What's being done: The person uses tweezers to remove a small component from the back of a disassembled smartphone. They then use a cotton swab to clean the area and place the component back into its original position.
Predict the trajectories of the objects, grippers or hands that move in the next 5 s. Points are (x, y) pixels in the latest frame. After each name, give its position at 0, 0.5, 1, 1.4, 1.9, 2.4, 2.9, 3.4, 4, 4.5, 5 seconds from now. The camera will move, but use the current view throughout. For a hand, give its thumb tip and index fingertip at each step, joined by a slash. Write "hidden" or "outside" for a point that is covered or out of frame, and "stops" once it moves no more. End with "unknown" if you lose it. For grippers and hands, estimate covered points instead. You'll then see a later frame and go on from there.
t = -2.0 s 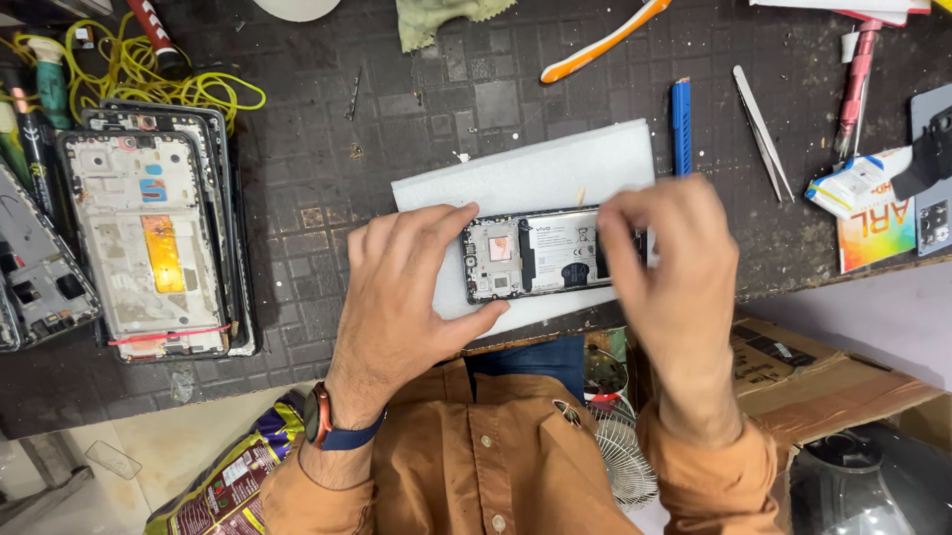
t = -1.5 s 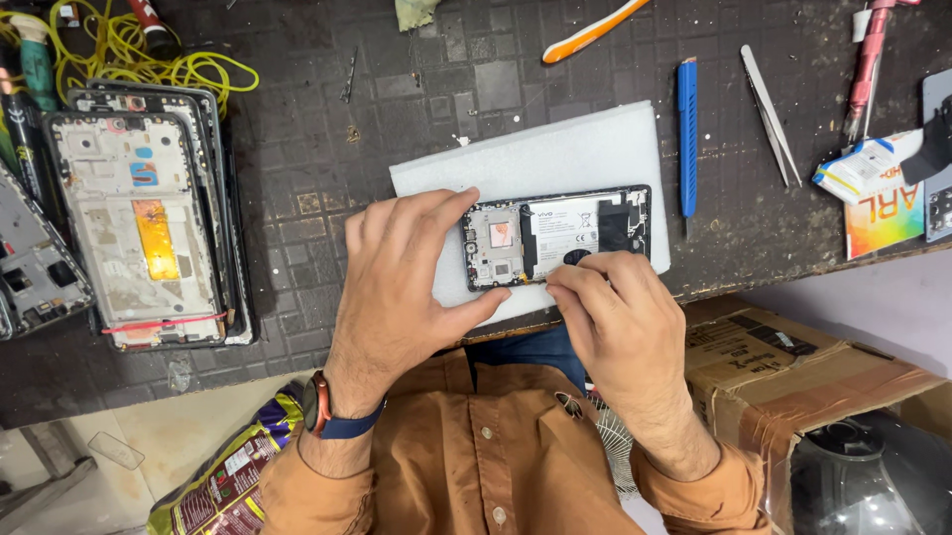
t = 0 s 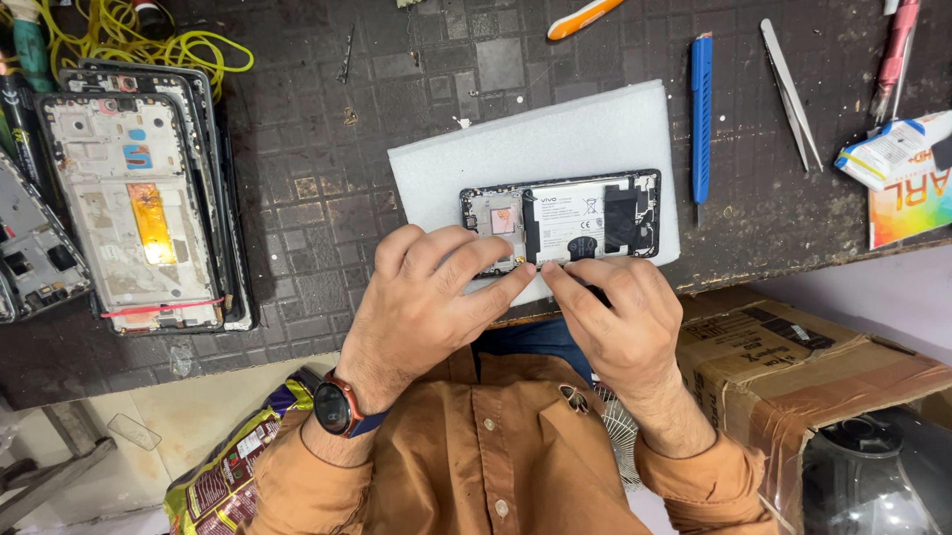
metal tweezers: (790, 95) (790, 95) (790, 95) (790, 95) (790, 95) (790, 95) (790, 95) (790, 95) (790, 95) (790, 95) (820, 94)
left hand: (510, 289)/(527, 271) (510, 289)/(523, 273) (508, 292)/(524, 276) (505, 289)/(531, 276) (507, 289)/(535, 271) (512, 288)/(522, 275) (511, 287)/(516, 240) (510, 286)/(513, 235) (509, 291)/(520, 279) (507, 293)/(541, 273) (508, 289)/(540, 269)
right hand: (558, 280)/(548, 266) (562, 274)/(564, 265) (562, 270)/(564, 260) (563, 272)/(562, 259) (565, 279)/(555, 264) (563, 279)/(558, 263) (569, 272)/(583, 258) (570, 273)/(576, 252) (571, 278)/(558, 262) (747, 192)/(775, 154) (830, 151)/(829, 124)

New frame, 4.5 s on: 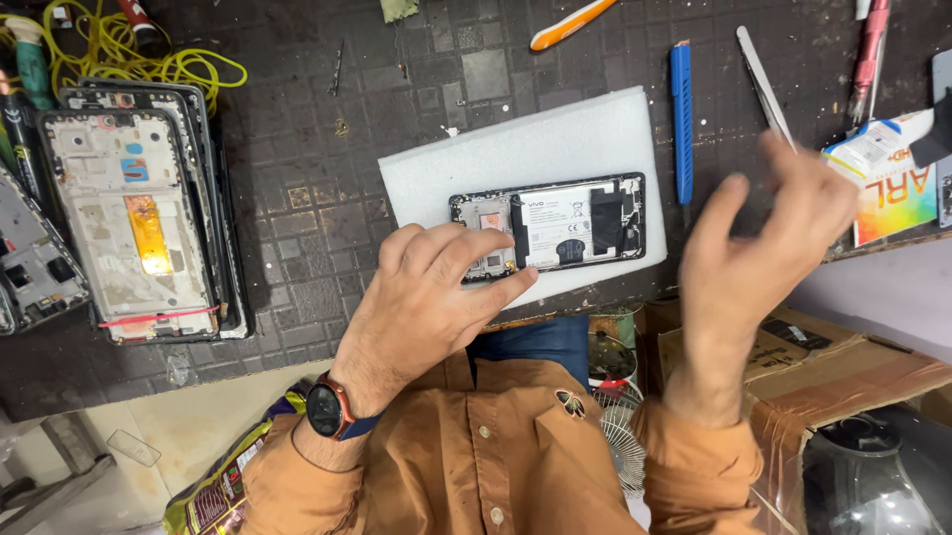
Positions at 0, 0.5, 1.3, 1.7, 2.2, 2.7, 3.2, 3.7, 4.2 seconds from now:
metal tweezers: (769, 97) (797, 99) (674, 273) (638, 276) (637, 283) (638, 285) (639, 288) (636, 283) (623, 288)
right hand: (730, 196)/(754, 158) (810, 154)/(807, 128) (620, 271)/(630, 261) (587, 270)/(597, 261) (581, 272)/(597, 266) (581, 273)/(597, 267) (578, 272)/(595, 269) (577, 270)/(595, 264) (566, 275)/(583, 267)

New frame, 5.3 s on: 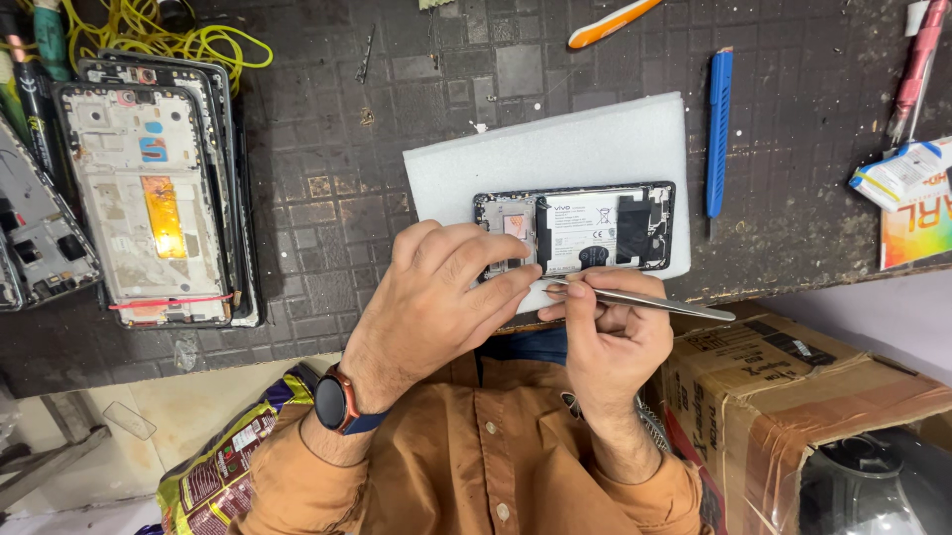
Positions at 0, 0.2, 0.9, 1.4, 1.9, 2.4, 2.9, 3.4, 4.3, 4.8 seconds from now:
opened smartphone with battery: (573, 232) (573, 232) (571, 232) (571, 230) (569, 229) (571, 230) (570, 232) (570, 231) (577, 225) (581, 256)
metal tweezers: (640, 299) (637, 300) (636, 301) (651, 308) (646, 306) (682, 308) (655, 262) (635, 265) (673, 267) (675, 311)
small flex cable: (550, 276) (549, 276) (547, 275) (549, 275) (548, 274) (549, 273) hidden hidden (557, 256) hidden
left hand: (521, 295)/(528, 277) (520, 295)/(527, 277) (519, 294)/(526, 276) (518, 296)/(528, 282) (519, 295)/(530, 280) (521, 301)/(540, 283) (522, 292)/(544, 270) (525, 290)/(535, 259) (535, 278)/(474, 140) (566, 298)/(537, 196)
right hand: (577, 283)/(594, 275) (574, 283)/(592, 277) (571, 282)/(589, 277) (595, 284)/(612, 279) (585, 283)/(602, 278) (635, 293)/(635, 286) (594, 292)/(631, 204) (612, 290)/(621, 202) (623, 252)/(650, 214) (625, 287)/(647, 247)

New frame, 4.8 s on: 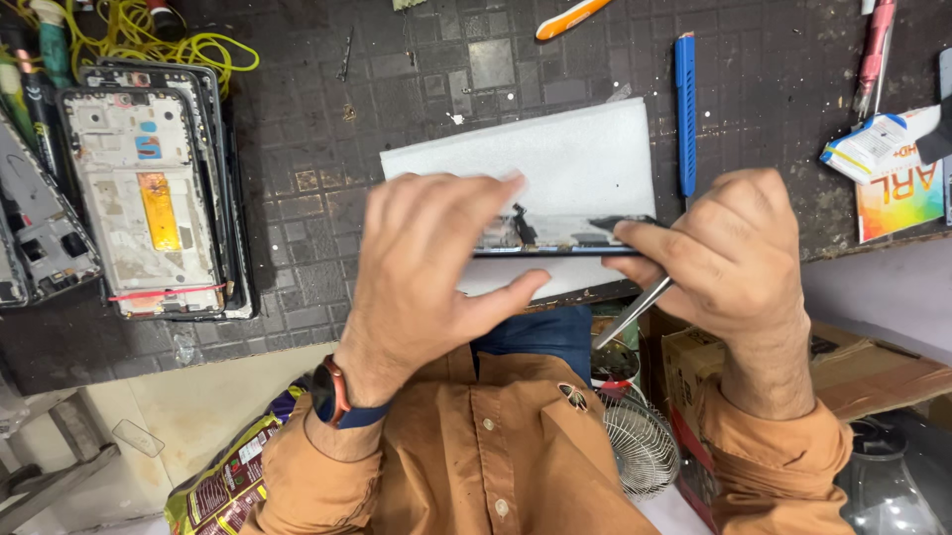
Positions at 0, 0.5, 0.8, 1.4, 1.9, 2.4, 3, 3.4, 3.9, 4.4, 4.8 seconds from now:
opened smartphone with battery: (562, 236) (554, 252) (555, 253) (549, 254) (550, 255) stops
metal tweezers: (657, 288) (653, 295) (654, 296) (612, 304) (614, 303) (614, 302) (614, 304) (613, 304) (614, 304) (613, 310) (610, 319)
left hand: (549, 277)/(514, 176) (560, 279)/(550, 257) (559, 281)/(549, 256) (553, 283)/(548, 256) (548, 280)/(546, 256) (529, 282)/(517, 253) (528, 283)/(520, 265) (528, 284)/(516, 255) (528, 287)/(517, 259) (507, 263)/(511, 255) (508, 282)/(509, 271)
right hand: (608, 267)/(628, 227) (601, 281)/(621, 241) (599, 285)/(623, 244) (561, 290)/(580, 252) (558, 283)/(575, 259) (562, 285)/(575, 261) (560, 289)/(573, 263) (561, 292)/(571, 263) (562, 289)/(573, 264) (564, 295)/(570, 268) (561, 307)/(568, 276)

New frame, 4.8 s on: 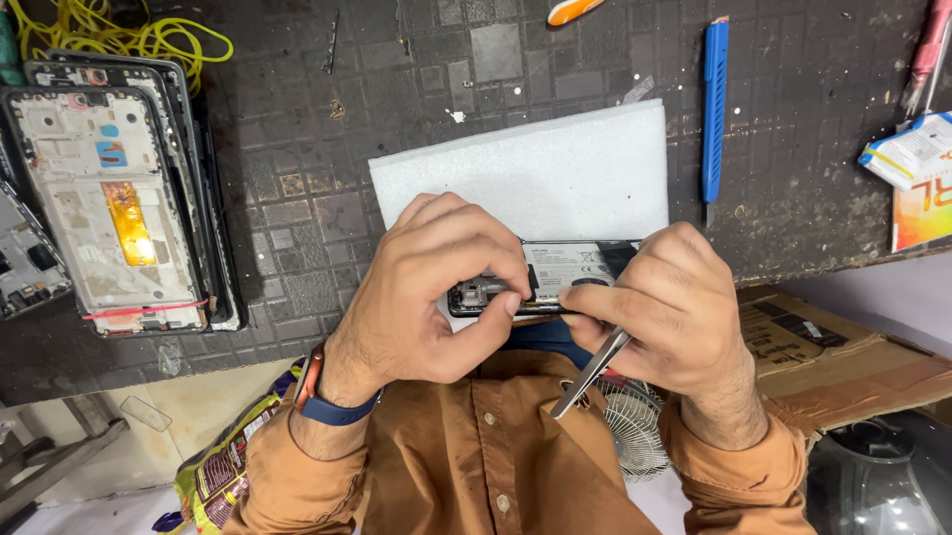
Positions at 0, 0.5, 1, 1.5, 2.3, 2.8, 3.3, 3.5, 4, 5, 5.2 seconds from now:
opened smartphone with battery: (555, 278) (557, 279) (556, 278) (549, 251) (551, 264) stops
metal tweezers: (617, 340) (615, 341) (617, 342) (611, 343) (629, 327) (627, 326) (628, 325) (630, 324) (629, 317) (787, 282) (759, 283)
small flex cable: (540, 305) (540, 308) (543, 307) (539, 282) (544, 281) (542, 281) (542, 279) (549, 279) (551, 279) hidden hidden
white foam sheet: (524, 217) (524, 217) (524, 217) (529, 180) (526, 228) stops
left hand: (509, 301)/(509, 291) (505, 305)/(509, 294) (516, 308)/(512, 299) (501, 294)/(503, 275) (512, 299)/(517, 273) (510, 309)/(508, 290) (518, 292)/(529, 260) (517, 292)/(524, 272) (536, 294)/(521, 273) (534, 293)/(517, 300) (539, 302)/(555, 270)
right hand: (565, 323)/(574, 292) (563, 322)/(573, 293) (560, 324)/(573, 295) (559, 298)/(576, 275) (572, 297)/(585, 266) (570, 299)/(584, 268) (568, 298)/(580, 266) (567, 295)/(581, 266) (566, 295)/(582, 262) (668, 283)/(696, 264) (648, 266)/(682, 252)

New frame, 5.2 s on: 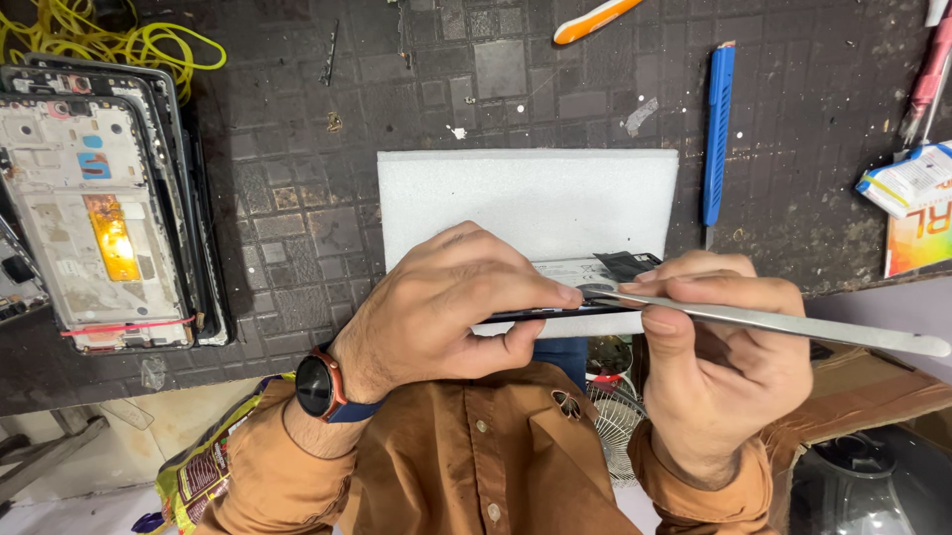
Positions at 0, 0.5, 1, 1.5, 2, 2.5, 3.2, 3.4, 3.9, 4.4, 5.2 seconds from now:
metal tweezers: (766, 321) (788, 352) (758, 376) (699, 412) (695, 412) (697, 409) (674, 435) (710, 411) (722, 352) (718, 344) (720, 340)
left hand: (538, 325)/(557, 297) (538, 330)/(544, 287) (536, 332)/(536, 286) (536, 335)/(544, 293) (541, 335)/(545, 289) (542, 335)/(544, 289) (539, 341)/(542, 289) (540, 342)/(540, 291) (544, 349)/(538, 324) (533, 358)/(545, 337) (539, 357)/(547, 336)
right hand: (653, 298)/(687, 283) (670, 333)/(693, 315) (650, 338)/(665, 325) (622, 347)/(656, 341) (623, 353)/(660, 346) (619, 337)/(655, 333) (625, 380)/(663, 363) (648, 362)/(679, 349) (631, 330)/(646, 321) (623, 323)/(638, 318) (625, 321)/(639, 318)

